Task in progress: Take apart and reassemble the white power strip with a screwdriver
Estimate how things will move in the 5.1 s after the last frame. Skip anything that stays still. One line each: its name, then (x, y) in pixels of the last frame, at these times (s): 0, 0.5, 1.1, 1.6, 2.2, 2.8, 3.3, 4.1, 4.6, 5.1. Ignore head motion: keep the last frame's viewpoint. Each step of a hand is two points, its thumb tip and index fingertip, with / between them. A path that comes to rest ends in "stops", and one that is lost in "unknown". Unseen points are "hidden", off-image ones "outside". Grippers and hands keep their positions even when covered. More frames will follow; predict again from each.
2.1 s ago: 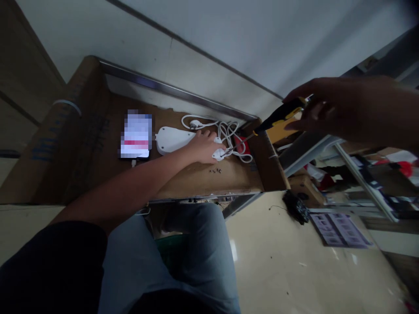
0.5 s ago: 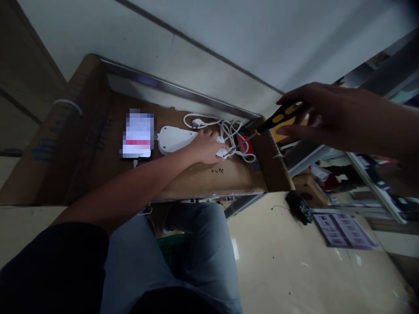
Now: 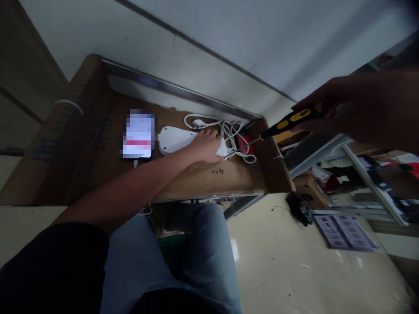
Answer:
black and yellow screwdriver: hidden hidden (274, 132) (293, 124) (274, 146) (298, 133) (284, 121) (283, 121) (282, 122) hidden

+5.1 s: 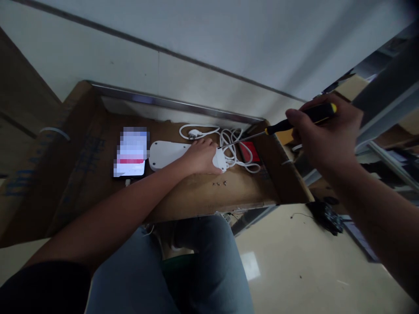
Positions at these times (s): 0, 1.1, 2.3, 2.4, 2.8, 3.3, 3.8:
black and yellow screwdriver: hidden (254, 105) (262, 111) (261, 112) (255, 111) (249, 99) (253, 106)

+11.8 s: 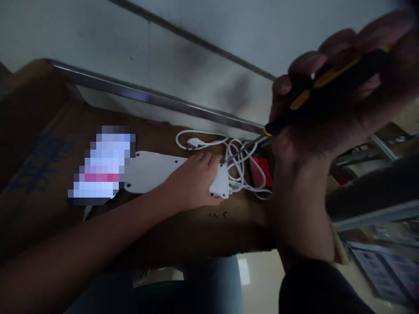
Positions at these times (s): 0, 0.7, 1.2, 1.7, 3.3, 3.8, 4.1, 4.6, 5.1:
black and yellow screwdriver: (283, 120) (287, 119) (288, 116) hidden (311, 123) (280, 135) (268, 139) (254, 145) (244, 150)
right hand: outside/(354, 54) (378, 25)/(336, 59) outside/(345, 38) unknown

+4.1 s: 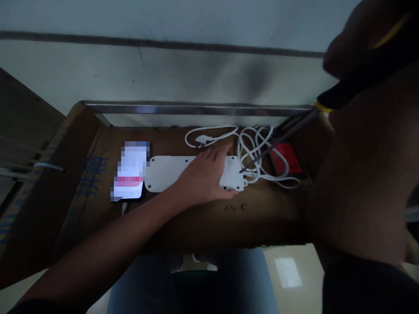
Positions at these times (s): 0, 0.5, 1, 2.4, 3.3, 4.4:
black and yellow screwdriver: (261, 126) (252, 133) (242, 140) (265, 107) (273, 105) (244, 136)
left hand: (234, 190)/(232, 146) (231, 189)/(231, 148) (232, 189)/(229, 152) (223, 196)/(233, 152) (223, 194)/(234, 152) (223, 192)/(234, 152)

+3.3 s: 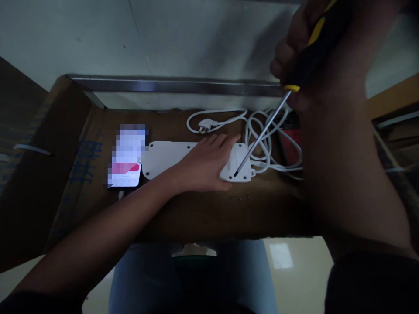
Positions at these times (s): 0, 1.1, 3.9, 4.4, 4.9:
black and yellow screwdriver: (300, 73) (258, 115) (314, 62) (256, 118) (253, 122)
left hand: (227, 184)/(241, 138) (227, 182)/(241, 138) (235, 173)/(236, 122) (222, 147)/(230, 120) (218, 128)/(225, 117)
right hand: outside/(312, 29) (243, 76)/(244, 78) outside/(343, 2) (236, 74)/(241, 83) (237, 75)/(242, 85)

